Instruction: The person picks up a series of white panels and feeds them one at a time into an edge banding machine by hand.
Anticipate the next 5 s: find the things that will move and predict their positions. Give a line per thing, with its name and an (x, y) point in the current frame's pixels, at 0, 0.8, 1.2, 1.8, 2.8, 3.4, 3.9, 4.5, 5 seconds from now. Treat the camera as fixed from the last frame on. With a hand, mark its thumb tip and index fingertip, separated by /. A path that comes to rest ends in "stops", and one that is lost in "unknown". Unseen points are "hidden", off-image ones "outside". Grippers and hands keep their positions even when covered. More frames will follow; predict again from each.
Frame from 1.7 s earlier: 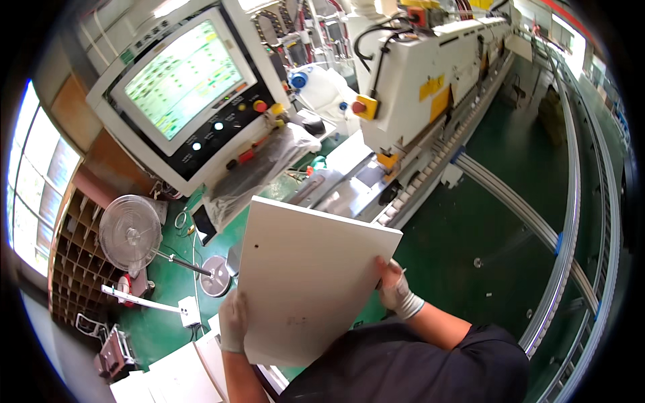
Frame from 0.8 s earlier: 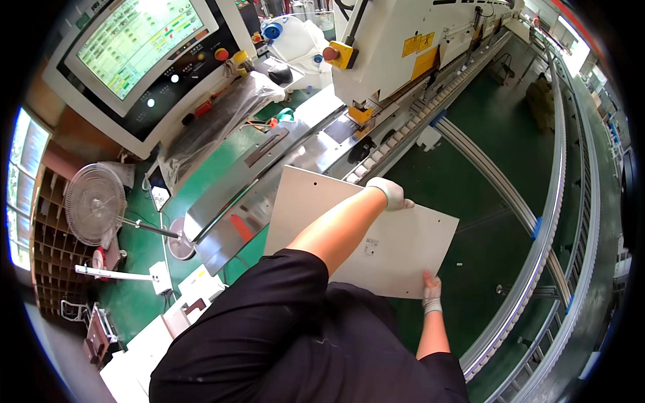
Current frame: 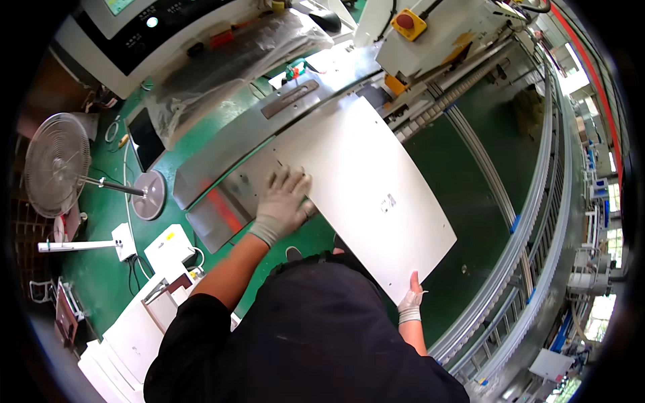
white rectangular panel with corner holes: (371, 191) (374, 148) (396, 152) (437, 127) (507, 101) stops
long narrow white panel: hidden hidden hidden hidden (166, 389) (188, 402) outside outside (182, 370)
left hand: (307, 202)/(307, 179) (298, 185)/(287, 156) (311, 180)/(304, 151) (310, 180)/(303, 150) (290, 217)/(277, 196) (231, 386)/(237, 396) (235, 400)/(239, 388) (240, 339)/(246, 326) (203, 346)/(204, 328)
right hand: (416, 270)/(403, 270) (424, 262)/(410, 256) (446, 235)/(432, 232) (476, 191)/(465, 187) (336, 179)/(339, 179) (304, 179)/(315, 176) (263, 292)/(265, 288) (251, 292)/(248, 288) (339, 194)/(340, 196)

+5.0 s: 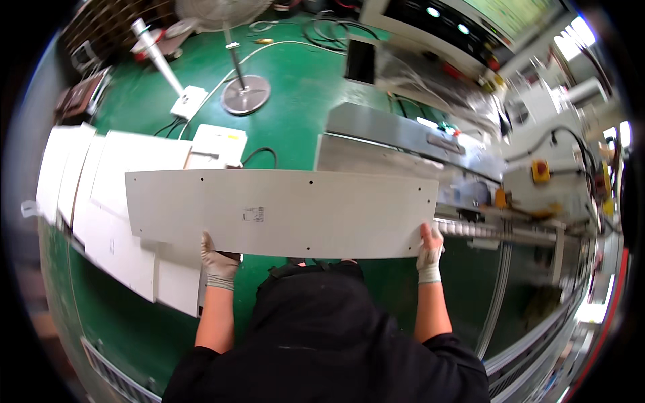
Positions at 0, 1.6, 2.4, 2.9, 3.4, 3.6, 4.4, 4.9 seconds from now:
long narrow white panel: (282, 214) (471, 192) (515, 198) (519, 190) (524, 190) (524, 199) (540, 221) hidden
white panel with grooved short end: (139, 159) (139, 159) (139, 159) (139, 159) (139, 159) (139, 159) (139, 159) (132, 178)
left hand: (204, 231)/(219, 218) (252, 185)/(265, 185) (359, 177)/(361, 153) (402, 185)/(412, 162) (429, 188)/(431, 162) (430, 191)/(431, 165) (398, 210)/(400, 189) (185, 216)/(173, 209)
right hand: (425, 223)/(419, 226) (468, 214)/(477, 210) (486, 218)/(496, 216) (490, 222)/(495, 219) (461, 207)/(460, 214) (472, 209)/(471, 219) (433, 210)/(435, 218) (416, 203)/(421, 212)

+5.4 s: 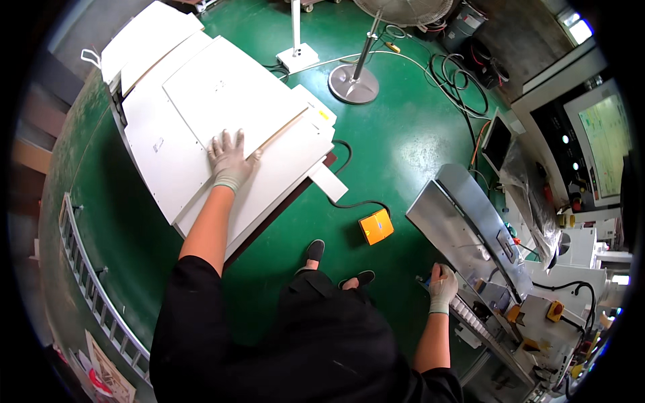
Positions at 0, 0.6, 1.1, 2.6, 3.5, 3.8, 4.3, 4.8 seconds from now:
white panel with grooved short end: (230, 96) (200, 111) (215, 110) (249, 211) (477, 327) (471, 347) (495, 355) (480, 333)
left hand: (256, 151)/(238, 131) (281, 188)/(265, 165) (267, 178)/(251, 163) (186, 273)/(183, 242) (439, 204)/(444, 199) (462, 261)/(466, 248) (454, 262)/(469, 252) (456, 259)/(468, 245)
right hand: (436, 265)/(436, 269) (330, 152)/(334, 140) (320, 127)/(330, 123) (321, 201)/(303, 197) (406, 344)/(402, 331) (379, 375)/(379, 358) (393, 382)/(390, 368) (408, 378)/(403, 370)

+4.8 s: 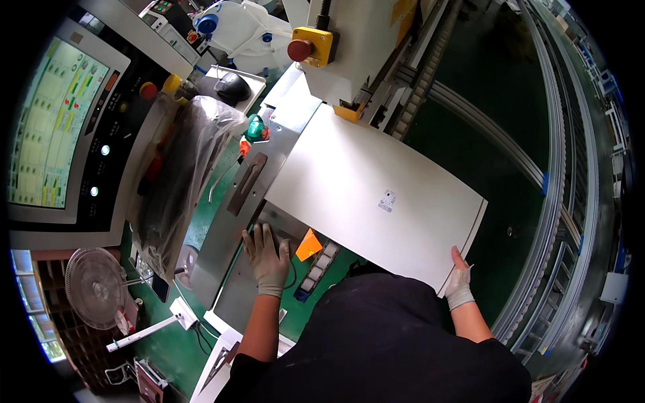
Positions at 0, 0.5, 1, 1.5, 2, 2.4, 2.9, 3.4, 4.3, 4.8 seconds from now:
white panel with grooved short end: (375, 196) (406, 152) (447, 98) (501, 29) stops
small white panel with edge holes: hidden hidden hidden hidden outside outside outside (258, 388) (268, 308) (313, 230)
left hand: (283, 242)/(264, 226) (285, 243)/(266, 228) (279, 245)/(261, 230) (274, 338)/(258, 331) outside outside (306, 401)/(307, 389) outside/(244, 393) (258, 354)/(269, 346) (268, 308)/(277, 318)
right hand: (453, 248)/(445, 246) (480, 190)/(468, 191) (454, 160)/(464, 153) (299, 278)/(313, 270) (295, 272)/(308, 261) (283, 289)/(286, 283) (283, 395)/(281, 387) (304, 350)/(290, 335) (314, 301)/(306, 284) (341, 239)/(335, 231)

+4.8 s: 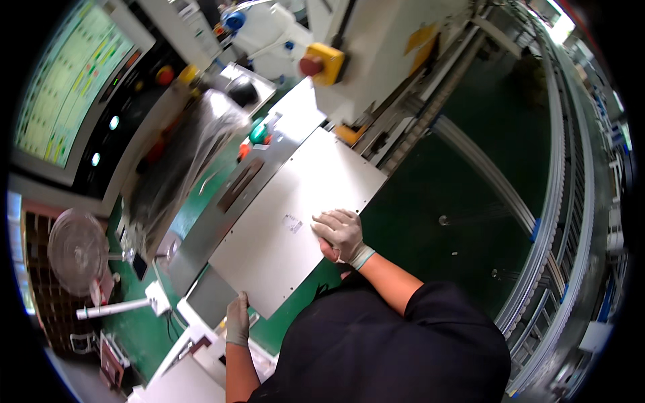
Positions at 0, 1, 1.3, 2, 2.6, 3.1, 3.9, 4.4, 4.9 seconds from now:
small white panel with edge holes: (297, 217) (371, 121) (398, 123) hidden hidden hidden hidden hidden hidden
large wide white panel: (186, 385) (186, 385) (186, 385) (209, 397) outside outside (258, 383) (265, 367) (294, 309)
left hand: (242, 292)/(249, 306) (329, 253)/(313, 241) (313, 260)/(309, 250) outside outside/(334, 400) outside outside outside/(265, 395) (276, 389)/(280, 376)
right hand: (324, 236)/(319, 226) (363, 173)/(363, 164) (336, 207)/(333, 200) (251, 314)/(250, 310) (248, 338)/(242, 329) (284, 382)/(284, 379) (376, 285)/(379, 283) (423, 255)/(421, 245) (404, 270)/(382, 267)

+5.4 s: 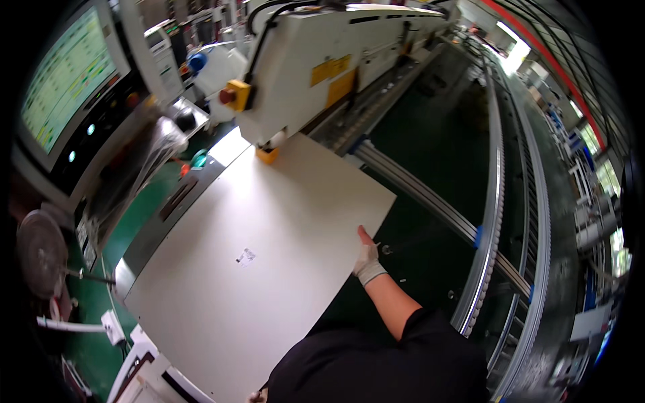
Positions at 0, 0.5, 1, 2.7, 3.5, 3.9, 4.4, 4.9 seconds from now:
large wide white panel: (257, 257) (287, 227) (294, 201) (420, 104) stops
long white panel with grooved side: outside outside outside (186, 400) (206, 340) (204, 303) (235, 269) (267, 238)
left hand: (249, 387)/(260, 377) (277, 378)/(274, 364) (244, 397)/(251, 392) outside outside outside/(175, 393) (186, 367)/(190, 351) (237, 337)/(255, 337)
right hand: (361, 227)/(345, 226) (342, 241)/(326, 241) (348, 232)/(333, 232) outside (244, 292)/(250, 287) (293, 256)/(291, 252) (313, 227)/(302, 226) (367, 182)/(356, 177)

